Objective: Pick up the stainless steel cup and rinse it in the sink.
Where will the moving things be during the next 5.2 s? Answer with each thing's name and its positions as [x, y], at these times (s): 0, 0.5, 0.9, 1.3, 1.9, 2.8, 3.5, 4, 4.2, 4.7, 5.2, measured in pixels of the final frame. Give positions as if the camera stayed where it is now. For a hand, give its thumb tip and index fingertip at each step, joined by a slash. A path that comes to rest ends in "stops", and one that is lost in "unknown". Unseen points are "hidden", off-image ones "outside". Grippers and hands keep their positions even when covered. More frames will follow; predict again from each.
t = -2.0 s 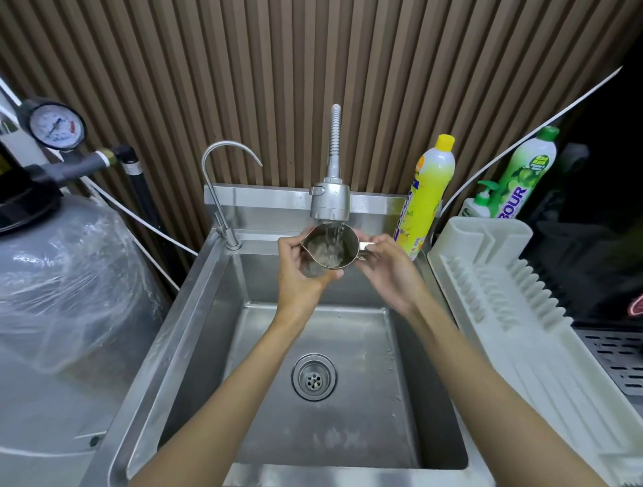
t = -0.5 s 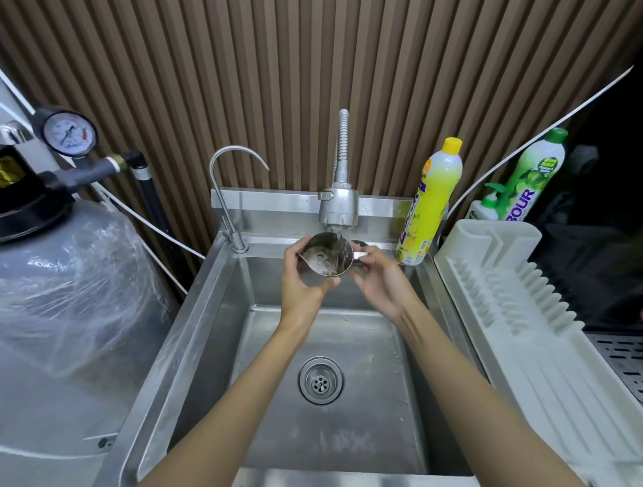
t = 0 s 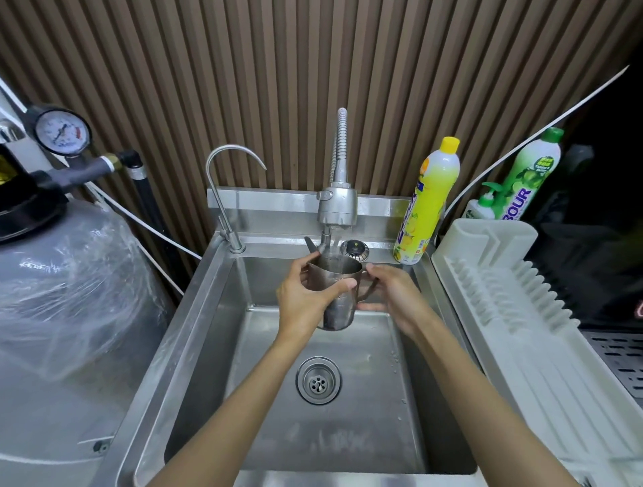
stainless steel cup with handle: [335, 291] [339, 245] [320, 260] [336, 287] [340, 241] [359, 266] [324, 272] [352, 258] [343, 247] [322, 282] [352, 263]
left hand: [359, 283]/[323, 253] [356, 266]/[328, 232] [342, 264]/[315, 228] [343, 276]/[326, 259] [360, 262]/[324, 226] [359, 281]/[346, 257] [349, 268]/[317, 235] [361, 279]/[341, 251] [365, 268]/[325, 233] [347, 271]/[312, 245] [359, 286]/[331, 254]
right hand: [363, 265]/[355, 272] [370, 221]/[381, 227] [348, 252]/[349, 256] [358, 255]/[365, 267] [371, 223]/[381, 227] [376, 237]/[388, 241] [353, 253]/[350, 254] [369, 232]/[383, 236] [372, 228]/[379, 225] [346, 275]/[346, 273] [364, 240]/[378, 242]

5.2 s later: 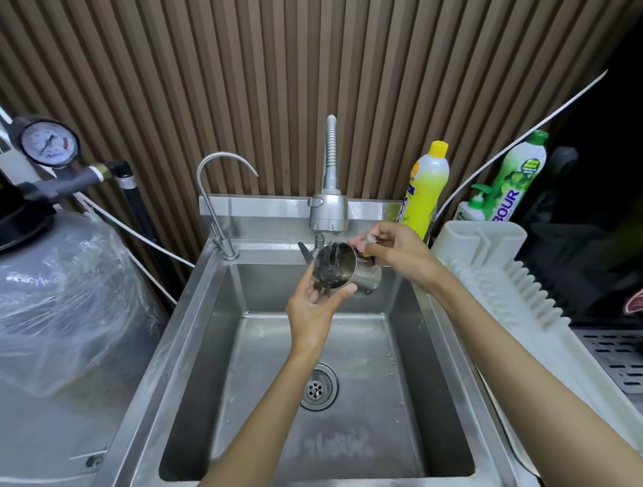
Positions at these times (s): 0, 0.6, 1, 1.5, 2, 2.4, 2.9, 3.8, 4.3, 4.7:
stainless steel cup with handle: [346, 268] [318, 271] [324, 280] [321, 277] [338, 271] [336, 263] [329, 252] [350, 278] [329, 258] [328, 292]
left hand: [353, 291]/[324, 259] [328, 275]/[302, 237] [337, 304]/[319, 289] [323, 316]/[317, 311] [346, 318]/[328, 294] [347, 292]/[324, 246] [327, 275]/[306, 225] [349, 296]/[327, 278] [346, 282]/[316, 238] [344, 291]/[309, 274]
right hand: [357, 244]/[371, 247] [348, 265]/[351, 270] [337, 265]/[338, 260] [317, 314]/[307, 305] [340, 293]/[336, 289] [367, 267]/[383, 274] [357, 263]/[373, 271] [371, 250]/[377, 259] [358, 264]/[367, 264] [360, 265]/[354, 269]

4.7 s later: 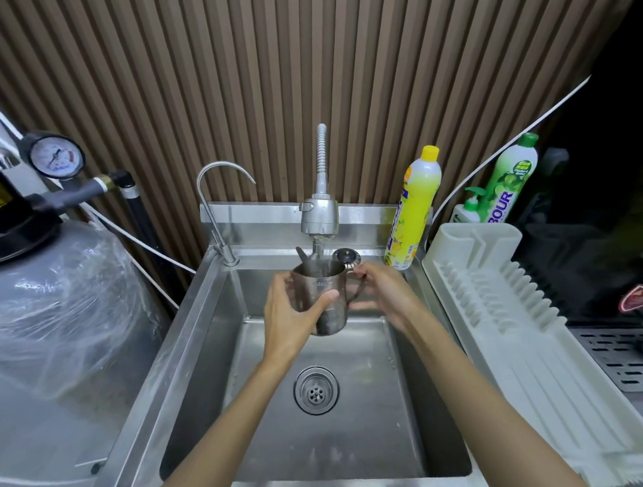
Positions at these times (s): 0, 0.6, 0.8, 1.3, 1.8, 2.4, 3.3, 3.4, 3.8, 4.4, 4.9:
stainless steel cup with handle: [321, 294] [326, 261] [318, 261] [333, 299] [325, 252] [320, 280] [318, 258] [316, 267] [343, 283] [317, 255] [318, 292]
left hand: [337, 293]/[303, 277] [343, 283]/[308, 260] [331, 283]/[301, 247] [352, 289]/[311, 284] [346, 278]/[311, 257] [342, 290]/[301, 271] [334, 280]/[304, 244] [342, 283]/[304, 251] [351, 292]/[316, 288] [334, 278]/[305, 244] [339, 285]/[299, 270]
right hand: [353, 267]/[347, 271] [362, 250]/[369, 250] [350, 263]/[359, 262] [364, 268]/[361, 270] [363, 236]/[369, 240] [352, 265]/[357, 268] [347, 259]/[352, 260] [347, 265]/[349, 267] [353, 246]/[367, 254] [349, 253]/[357, 253] [348, 266]/[340, 271]

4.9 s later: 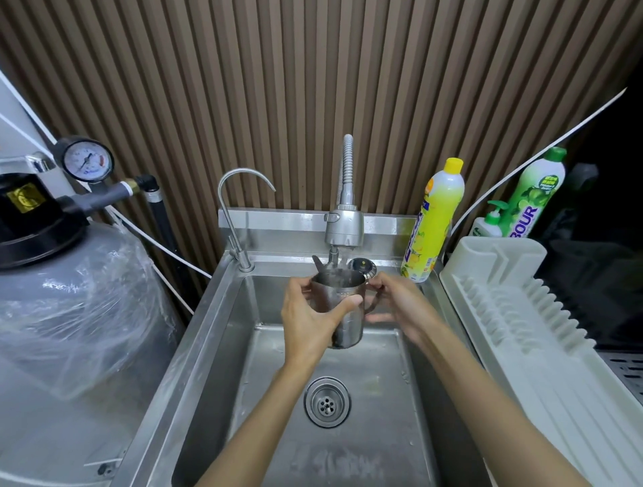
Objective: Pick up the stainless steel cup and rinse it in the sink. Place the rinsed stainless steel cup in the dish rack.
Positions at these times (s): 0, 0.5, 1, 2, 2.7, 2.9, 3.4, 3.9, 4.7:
stainless steel cup with handle: [339, 304] [348, 265] [329, 283] [337, 275] [365, 279] [345, 262] [285, 372] [285, 372] [311, 407]
left hand: [361, 298]/[320, 281] [368, 286]/[330, 260] [353, 284]/[311, 261] [357, 292]/[322, 266] [363, 297]/[336, 276] [364, 279]/[328, 259] [348, 306]/[333, 284] [301, 390]/[303, 368] [308, 423]/[307, 407]
right hand: [369, 278]/[361, 283] [382, 247]/[391, 249] [355, 273]/[351, 278] [361, 266]/[369, 265] [378, 257]/[392, 259] [374, 243]/[382, 243] [333, 277]/[336, 278] [330, 370]/[333, 362] [318, 417]/[322, 416]

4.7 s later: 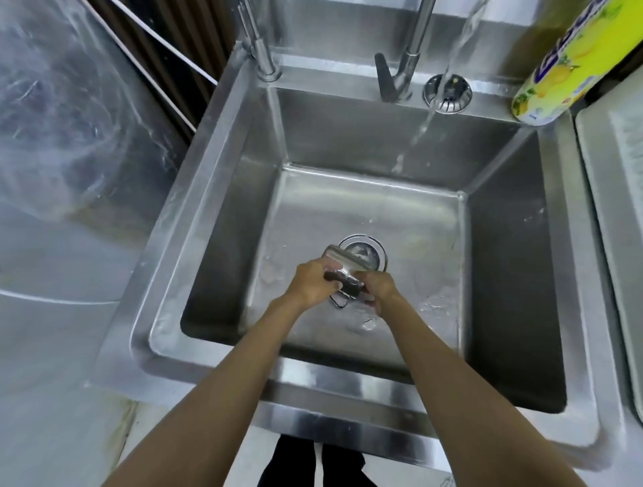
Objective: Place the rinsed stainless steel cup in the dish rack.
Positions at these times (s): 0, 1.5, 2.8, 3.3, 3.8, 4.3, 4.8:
stainless steel cup with handle: [347, 272] [413, 163] [434, 115] [472, 90] [434, 128] outside outside
left hand: [340, 283]/[339, 265] [416, 209]/[398, 128] [369, 112]/[403, 133] [421, 50]/[453, 84] [494, 87]/[434, 50] outside outside
right hand: [350, 276]/[354, 274] [434, 169]/[417, 167] [469, 104]/[468, 75] [499, 121]/[508, 119] [382, 157]/[457, 99] [636, 128]/outside outside

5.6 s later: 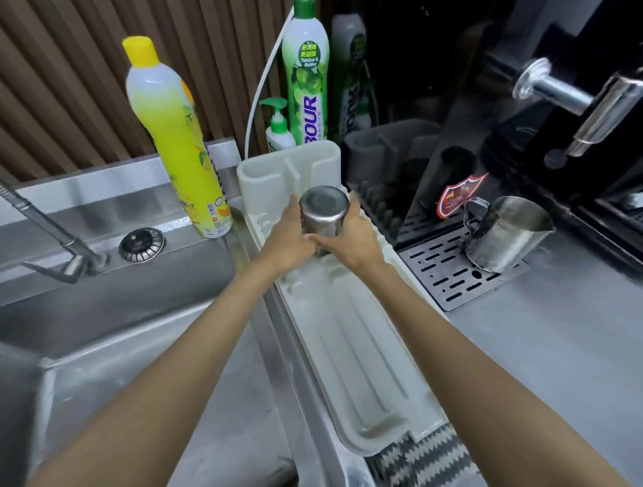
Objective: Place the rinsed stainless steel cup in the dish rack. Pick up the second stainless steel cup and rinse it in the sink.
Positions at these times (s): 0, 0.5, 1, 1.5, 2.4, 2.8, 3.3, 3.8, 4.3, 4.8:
stainless steel cup with handle: [506, 234] [506, 234] [497, 233] [485, 259] [58, 330] [12, 344] [2, 347] outside [17, 326] outside
left hand: [319, 237]/[301, 190] [467, 230]/[464, 181] [498, 238]/[502, 186] [512, 252]/[499, 221] outside/[55, 327] outside outside outside outside outside
right hand: [303, 237]/[354, 191] [465, 233]/[454, 237] [487, 231]/[534, 193] [498, 266]/[497, 221] [3, 360]/[20, 379] outside outside outside [20, 302]/outside [4, 309]/outside

